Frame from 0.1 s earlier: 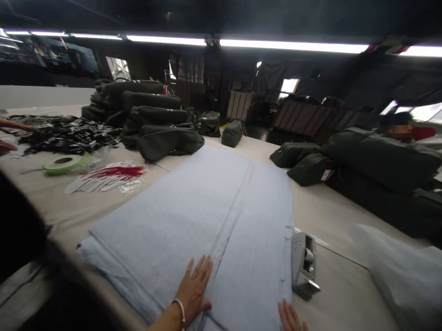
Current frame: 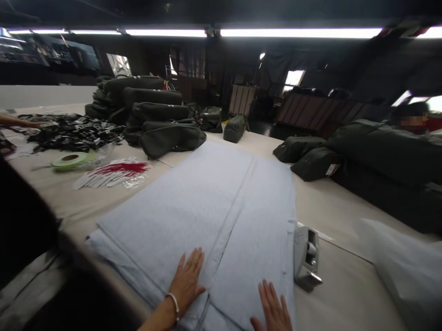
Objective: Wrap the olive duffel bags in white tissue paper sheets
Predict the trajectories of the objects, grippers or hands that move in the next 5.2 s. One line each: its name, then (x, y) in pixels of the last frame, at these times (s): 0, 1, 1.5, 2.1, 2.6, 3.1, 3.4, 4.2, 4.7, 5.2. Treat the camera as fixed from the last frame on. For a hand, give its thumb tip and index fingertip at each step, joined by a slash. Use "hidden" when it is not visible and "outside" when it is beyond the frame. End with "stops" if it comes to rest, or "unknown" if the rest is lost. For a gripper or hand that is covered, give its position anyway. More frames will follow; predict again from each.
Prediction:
white tissue paper sheet: (211, 230) (195, 222) (181, 210) (206, 194) (231, 186) (230, 186) (221, 177) (217, 180) stops
left hand: (201, 288)/(204, 257) (190, 250)/(184, 253) (161, 226)/(163, 228) (192, 217)/(194, 219) (238, 182)/(238, 172) (229, 170)/(232, 172) (203, 159)/(210, 162) (219, 178)/(221, 175) (214, 184)/(215, 183) (221, 186)/(225, 177)
right hand: (255, 315)/(259, 286) (235, 287)/(236, 276) (208, 264)/(212, 257) (229, 208)/(230, 209) (262, 189)/(271, 188) (269, 190)/(271, 191) (243, 176)/(247, 177) (230, 182)/(233, 177) (232, 183)/(234, 179) (231, 191)/(233, 187)

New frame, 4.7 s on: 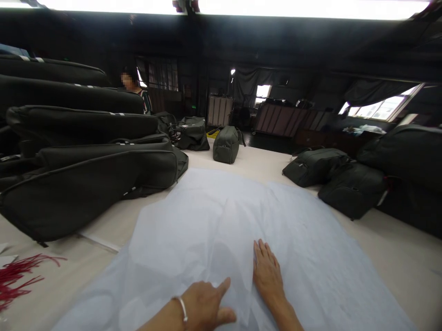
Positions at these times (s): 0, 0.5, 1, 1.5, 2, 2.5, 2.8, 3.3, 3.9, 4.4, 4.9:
white tissue paper sheet: (221, 257) (222, 262) (220, 263) (220, 266) (214, 265) (211, 266) (210, 266) (211, 268) (213, 269) (218, 270) (212, 295)
left hand: (232, 311)/(228, 285) (243, 289)/(244, 253) (241, 286)/(234, 249) (247, 289)/(234, 252) (232, 298)/(223, 254) (246, 280)/(239, 252) (246, 279)/(241, 244) (250, 280)/(243, 244) (256, 277)/(245, 246) (248, 270)/(250, 256) (257, 273)/(252, 257)
right hand: (257, 259)/(255, 243) (262, 285)/(258, 264) (260, 302)/(263, 280) (262, 281)/(267, 258) (241, 262)/(243, 243) (243, 261)/(244, 242) (244, 260)/(246, 241) (247, 258)/(249, 241) (250, 257)/(249, 244) (253, 255)/(247, 245) unknown

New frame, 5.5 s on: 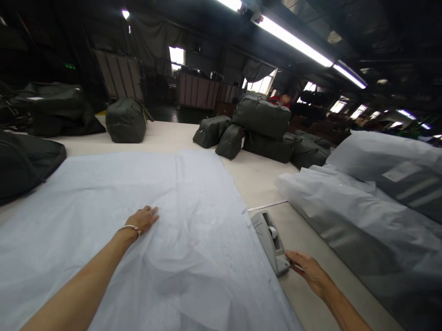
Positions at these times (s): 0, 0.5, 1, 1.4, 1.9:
white tissue paper sheet: (128, 253) (130, 254) (135, 249) (121, 243) (122, 241)
left hand: (155, 216)/(157, 212) (158, 217)/(158, 211) (160, 217)/(156, 213) (163, 219)/(158, 210) (163, 221)/(158, 209)
right hand: (288, 252)/(284, 255) (302, 275)/(299, 279) unknown

